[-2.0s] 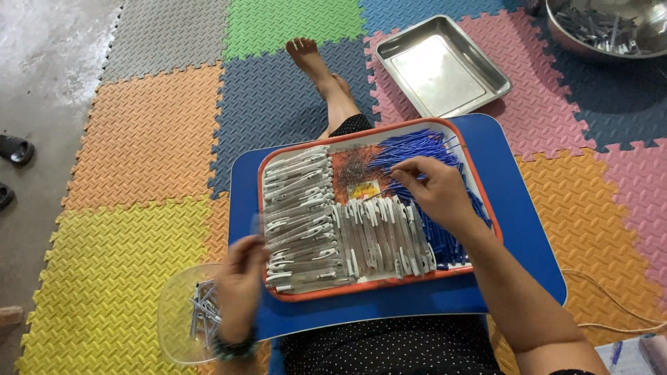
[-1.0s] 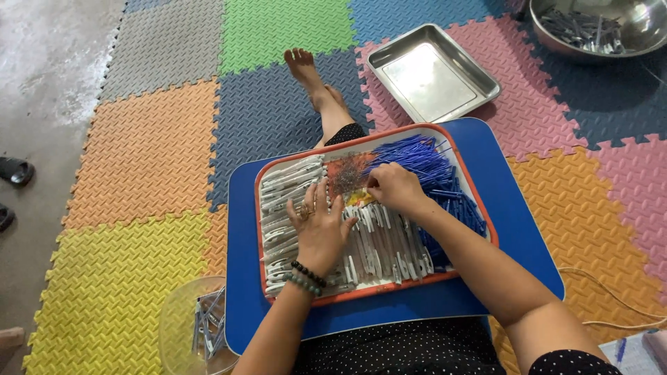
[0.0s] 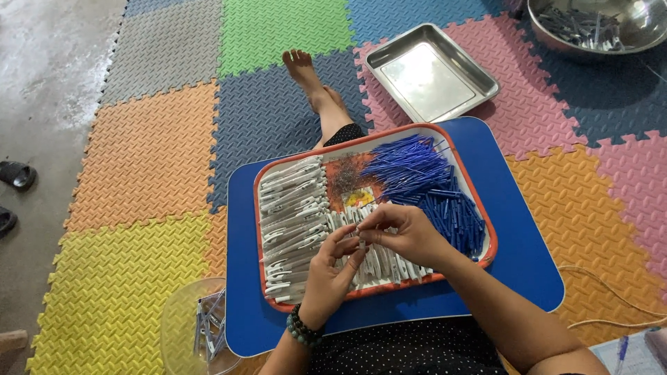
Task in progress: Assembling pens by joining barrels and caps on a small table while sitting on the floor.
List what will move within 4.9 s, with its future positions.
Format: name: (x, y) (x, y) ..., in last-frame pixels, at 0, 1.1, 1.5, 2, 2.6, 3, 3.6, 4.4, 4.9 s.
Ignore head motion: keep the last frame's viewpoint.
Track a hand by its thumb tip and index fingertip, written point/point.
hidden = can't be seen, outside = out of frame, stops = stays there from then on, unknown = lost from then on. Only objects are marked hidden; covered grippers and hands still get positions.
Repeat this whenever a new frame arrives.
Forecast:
clear pen barrel with white clip: (357, 242) (333, 255) (330, 252) (370, 283) (367, 264) (367, 266) (346, 254) (344, 242) (357, 249)
thin blue ink refill: hidden hidden (437, 150) (350, 256) (392, 214) (378, 227) hidden hidden hidden
blue pen plunger cap: hidden hidden hidden hidden hidden hidden hidden (399, 202) (365, 230)
left hand: (364, 257)/(355, 227) (342, 267)/(344, 254) (339, 265)/(341, 248) (378, 294)/(382, 282) (374, 273)/(374, 260) (374, 273)/(375, 263) (349, 261)/(348, 236) (349, 247)/(341, 220) (359, 265)/(357, 226)
right hand: (364, 239)/(363, 233) (419, 174)/(421, 168) (433, 156)/(439, 149) (364, 236)/(358, 251) (412, 185)/(404, 182) (387, 199)/(380, 197) (450, 185)/(451, 181) (406, 210)/(398, 199) (376, 233)/(368, 227)

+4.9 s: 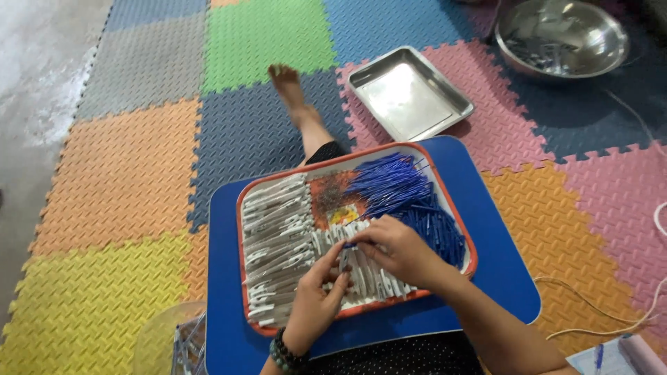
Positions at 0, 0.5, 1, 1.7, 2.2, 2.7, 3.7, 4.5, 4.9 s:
clear pen barrel with white clip: (343, 265) (345, 271) (347, 278) (339, 269) (347, 271) (349, 272) (352, 267) (357, 268) (359, 268)
blue pen plunger cap: (350, 245) (353, 253) (362, 229) (349, 248) (356, 247) (358, 250) hidden hidden hidden
left hand: (345, 281)/(343, 241) (346, 287)/(351, 251) (351, 288)/(347, 253) (342, 282)/(341, 252) (349, 285)/(350, 257) (351, 287)/(353, 262) (343, 289)/(351, 275) (348, 291)/(356, 276) (351, 292)/(358, 278)
right hand: (362, 248)/(354, 242) (361, 258)/(358, 252) (358, 248)/(356, 211) (360, 251)/(352, 247) (359, 245)/(352, 230) (359, 242)/(366, 237) (362, 241)/(362, 242) (366, 243)/(365, 245) (364, 237)/(372, 252)

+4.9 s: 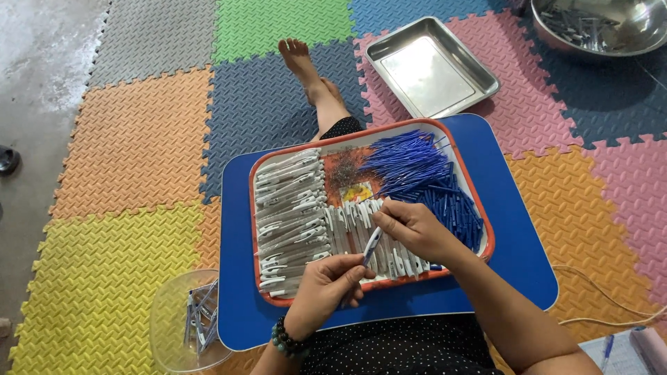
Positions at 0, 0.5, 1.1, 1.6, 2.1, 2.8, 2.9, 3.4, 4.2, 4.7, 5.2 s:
clear pen barrel with white clip: (370, 249) (343, 242) hidden hidden hidden hidden hidden hidden hidden hidden hidden
clear pen barrel with white clip: hidden hidden hidden hidden hidden hidden (351, 216) (365, 238) (348, 241) (336, 241) (349, 243)
left hand: (361, 273)/(368, 259) (338, 269)/(343, 252) (197, 288)/(190, 284) (364, 213)/(347, 189) (357, 222)/(349, 216) (357, 232)/(353, 220) (355, 233)/(353, 213) (372, 253)/(370, 230) (356, 254)/(350, 233) (336, 251)/(337, 223) (353, 252)/(355, 229)
right hand: (377, 218)/(385, 233) (387, 202)/(390, 218) (369, 189)/(368, 183) (364, 186)/(370, 183) (371, 189)/(361, 183) (376, 194)/(367, 184) (377, 198)/(371, 186) (371, 236)/(368, 224) (438, 177)/(435, 171) (425, 176)/(424, 173) (419, 191)/(416, 187)

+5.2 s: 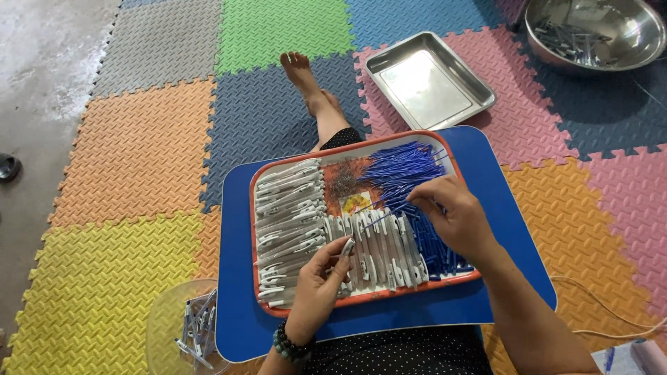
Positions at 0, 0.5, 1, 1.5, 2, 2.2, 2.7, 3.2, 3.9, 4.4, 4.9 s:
clear pen barrel with white clip: (345, 253) (358, 264) (340, 258) (349, 254) (354, 255) (355, 257) (353, 252) (355, 246) (308, 266) hidden hidden
thin blue ink refill: (384, 217) (381, 232) hidden hidden hidden hidden hidden hidden hidden hidden hidden
blue pen plunger cap: hidden hidden hidden (383, 218) (368, 237) (370, 231) (367, 234) hidden hidden hidden hidden
left hand: (350, 263)/(352, 240) (362, 273)/(367, 248) (343, 262)/(338, 228) (349, 269)/(352, 245) (352, 272)/(355, 248) (354, 274)/(359, 255) (350, 272)/(353, 256) (345, 272)/(349, 258) (311, 264)/(317, 250) (187, 315)/(174, 308) (360, 228)/(362, 214)
right hand: (415, 203)/(412, 198) (397, 219)/(396, 197) (439, 194)/(435, 187) (390, 222)/(383, 218) (376, 237)/(371, 226) (380, 223)/(371, 214) (371, 232)/(366, 231) (371, 226)/(367, 228) (373, 201)/(365, 190) (363, 202)/(364, 197) (374, 194)/(369, 192)

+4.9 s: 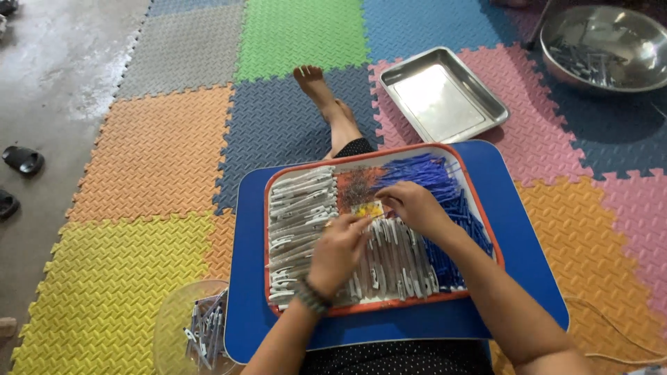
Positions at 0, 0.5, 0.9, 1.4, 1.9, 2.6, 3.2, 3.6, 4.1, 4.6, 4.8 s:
clear pen barrel with white clip: hidden hidden (387, 227) (384, 237) (372, 261) (343, 256) (356, 255) (364, 262) (353, 255) (361, 254) (365, 255)
blue pen plunger cap: hidden hidden hidden hidden hidden hidden hidden hidden hidden (417, 217) (385, 234)
left hand: (368, 233)/(371, 218) (386, 224)/(378, 217) (389, 241)/(382, 219) (387, 248)/(382, 236) (374, 267)/(375, 257) (344, 266)/(345, 244) (352, 263)/(359, 248) (362, 272)/(368, 255) (350, 267)/(357, 245) (357, 271)/(362, 249) (359, 273)/(364, 253)
right hand: (383, 200)/(378, 197) (410, 199)/(404, 193) (400, 213)/(399, 203) (391, 231)/(391, 221) (380, 264)/(377, 258) (449, 199)/(444, 193) (422, 220)/(414, 215) (426, 218)/(413, 215) (449, 206)/(446, 200) (424, 223)/(421, 214) (398, 237)/(393, 231)

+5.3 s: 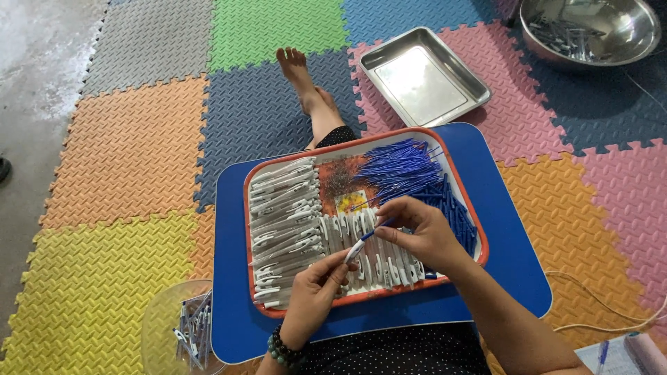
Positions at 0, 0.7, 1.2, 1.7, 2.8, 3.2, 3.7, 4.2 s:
clear pen barrel with white clip: (352, 254) (348, 252) (347, 253) (351, 253) (358, 255) (197, 263) hidden hidden
left hand: (346, 272)/(351, 253) (343, 271)/(347, 249) (342, 269)/(346, 250) (345, 271)/(349, 256) (352, 274)/(356, 262) (203, 284)/(196, 277) (295, 269)/(295, 257) (362, 235)/(351, 217)
right hand: (378, 237)/(378, 217) (378, 242)/(370, 230) (379, 239)/(375, 233) (379, 225)/(381, 222) (376, 242)/(370, 238) (388, 190)/(384, 185) (352, 199)/(359, 195) (359, 195)/(360, 193)

